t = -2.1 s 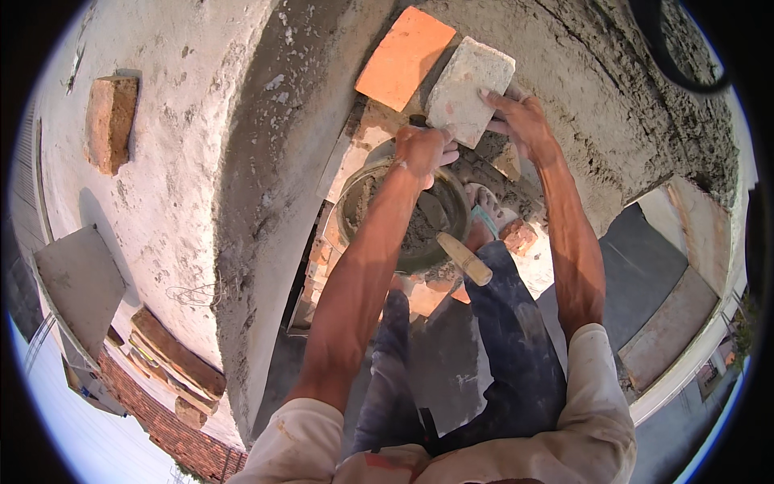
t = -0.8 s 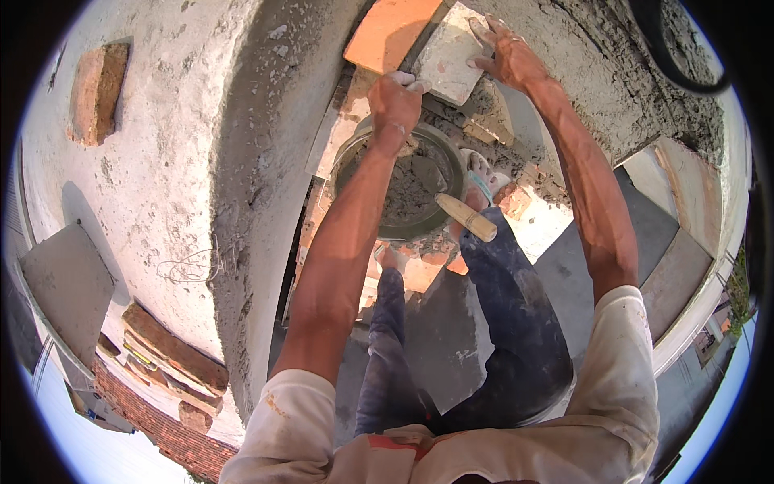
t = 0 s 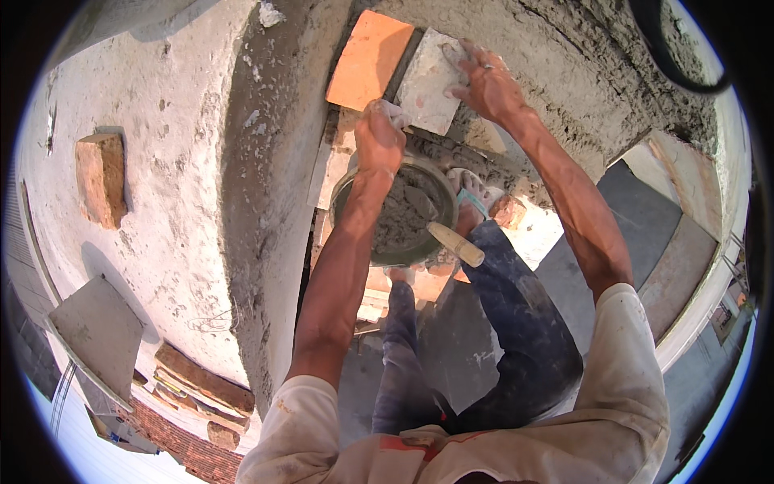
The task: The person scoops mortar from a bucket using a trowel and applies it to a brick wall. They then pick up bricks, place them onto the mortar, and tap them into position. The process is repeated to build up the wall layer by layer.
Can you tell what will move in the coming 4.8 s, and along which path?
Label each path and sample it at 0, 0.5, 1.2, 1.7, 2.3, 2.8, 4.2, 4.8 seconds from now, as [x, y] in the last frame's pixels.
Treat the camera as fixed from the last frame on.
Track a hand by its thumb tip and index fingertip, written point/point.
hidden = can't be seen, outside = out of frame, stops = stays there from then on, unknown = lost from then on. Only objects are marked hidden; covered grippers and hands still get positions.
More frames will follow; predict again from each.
long tan brick: [206, 378] [206, 378] [206, 378] [186, 370] [333, 446] [548, 238] [499, 110] [512, 109]
left hand: [397, 121]/[398, 115] [400, 122]/[401, 114] [421, 124]/[418, 105] [230, 364]/[181, 386] [325, 471]/[334, 411] [202, 201]/[134, 142] [236, 171]/[186, 109] [240, 169]/[187, 104]
right hand: [452, 88]/[453, 55] [455, 93]/[459, 58] [465, 86]/[459, 46] [544, 367]/[561, 321] [367, 480]/[376, 412] [557, 243]/[551, 190] [468, 103]/[514, 80] [481, 97]/[524, 73]

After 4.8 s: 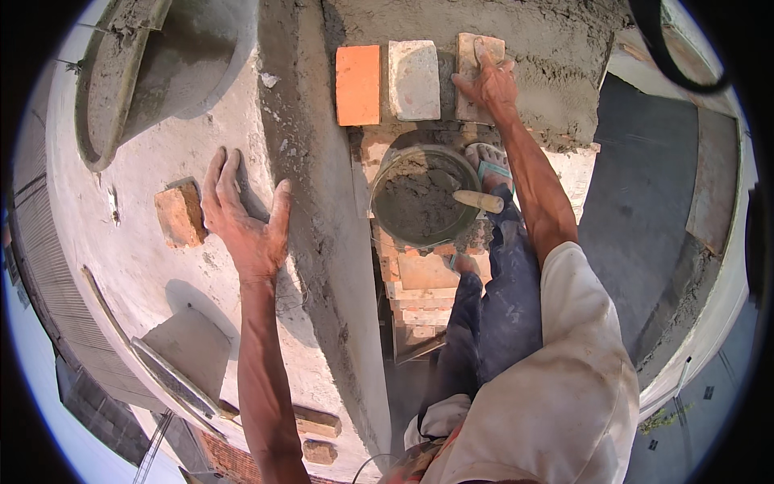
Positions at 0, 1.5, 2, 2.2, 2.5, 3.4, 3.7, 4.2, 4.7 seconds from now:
long tan brick: [480, 76] [476, 86] [478, 101] [483, 100] [483, 100] [484, 85] [485, 101] stops
wooden-handled trowel: [466, 197] [466, 197] [466, 197] [466, 197] [457, 191] [544, 163] [517, 177] [495, 211] [497, 197]
left hand: [282, 185]/[235, 152] [280, 185]/[235, 154] [284, 183]/[235, 152] [287, 185]/[233, 152] [285, 181]/[233, 151] [478, 95]/[491, 62] [477, 102]/[484, 70] [478, 109]/[480, 79] [472, 110]/[474, 80]
right hand: [453, 79]/[477, 43] [455, 86]/[475, 58] [478, 87]/[496, 60] [507, 136]/[515, 117] [468, 213]/[468, 192] [541, 170]/[536, 161] [516, 206]/[513, 204] [496, 209]/[493, 200] [500, 191]/[499, 191]

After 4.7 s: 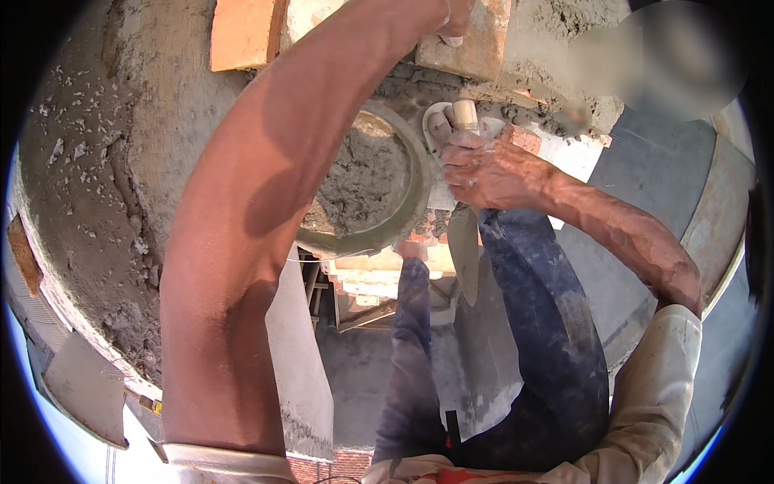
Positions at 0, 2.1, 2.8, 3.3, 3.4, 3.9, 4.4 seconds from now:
long tan brick: [472, 36] [463, 5] stops
medium brown brick: hidden [228, 433] outside [578, 89] [562, 67] [542, 47] [533, 49]
wooden-handled trowel: [464, 188] hidden hidden [397, 176] stops
left hand: [445, 44]/[456, 4] [243, 425]/[239, 435] outside/[284, 441] [115, 304]/[61, 282] [112, 310]/[61, 283] [105, 330]/[65, 286] [105, 319]/[66, 279]
right hand: [471, 178]/[470, 178] [415, 163]/[395, 142] outside/[332, 445] [565, 88]/[581, 86] [535, 70]/[574, 65] [507, 46]/[558, 23] [504, 51]/[550, 33]

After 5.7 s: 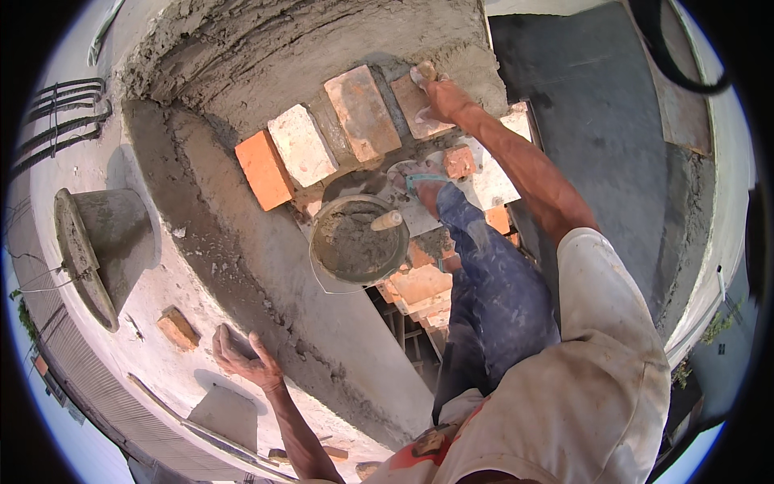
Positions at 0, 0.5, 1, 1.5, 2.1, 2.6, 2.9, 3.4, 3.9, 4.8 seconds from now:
short mottled half brick: [369, 469] [369, 469] [369, 469] [369, 469] [368, 461] [365, 466] [405, 469] [515, 148] [502, 84] [489, 84]
left hand: [254, 331]/[224, 324] [257, 328]/[227, 321] [260, 341]/[224, 338] [330, 439]/[333, 455] [371, 460]/[375, 455] [366, 470]/[357, 463] [377, 450]/[372, 432] [262, 350]/[236, 344] stops
right hand: [424, 117]/[417, 74] [477, 283]/[463, 245] [461, 286]/[471, 240] [456, 231]/[451, 185] [459, 241]/[455, 195] [440, 430]/[393, 446] [441, 440]/[378, 465] [491, 182]/[525, 120] [489, 102]/[518, 69] [480, 108]/[502, 73]

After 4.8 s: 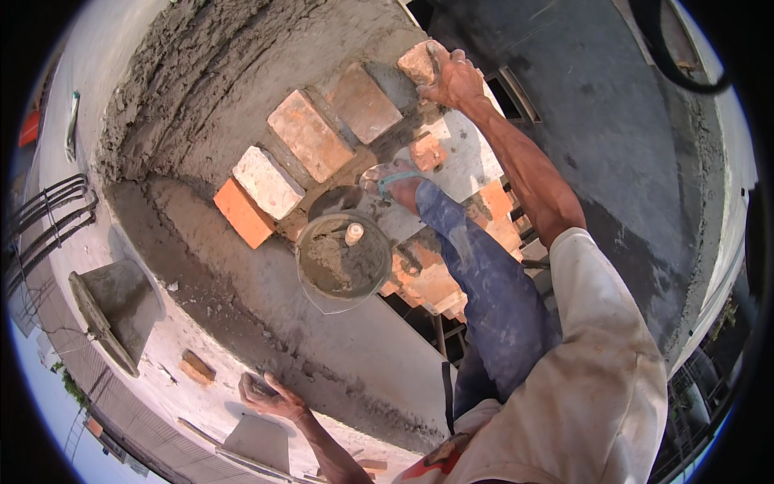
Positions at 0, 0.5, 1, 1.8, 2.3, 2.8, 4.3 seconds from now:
right hand: [424, 91]/[435, 47] [419, 91]/[431, 48] [437, 58]/[426, 42] [408, 75]/[408, 52] [424, 66]/[423, 57] [410, 84]/[421, 40] [360, 120]/[361, 74]

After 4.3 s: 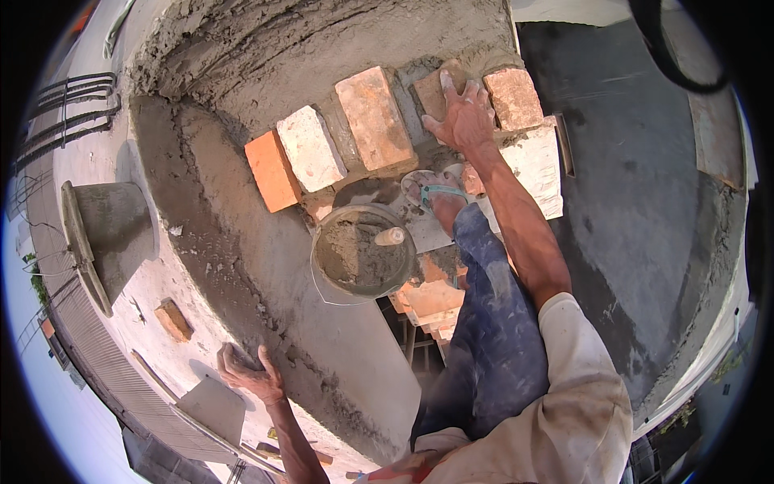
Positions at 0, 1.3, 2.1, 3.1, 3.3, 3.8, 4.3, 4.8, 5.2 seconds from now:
left hand: [263, 345]/[228, 345] [264, 341]/[229, 342] [265, 336]/[235, 336] [261, 322]/[232, 321] [260, 322]/[232, 321] [260, 322]/[234, 321] [260, 322]/[235, 320] stops
right hand: [428, 121]/[446, 76] [358, 138]/[364, 90] [478, 329]/[476, 288] [503, 314]/[520, 275] [509, 306]/[522, 277] [493, 306]/[510, 262] [483, 305]/[499, 261] [483, 301]/[497, 260] [483, 292]/[491, 252]

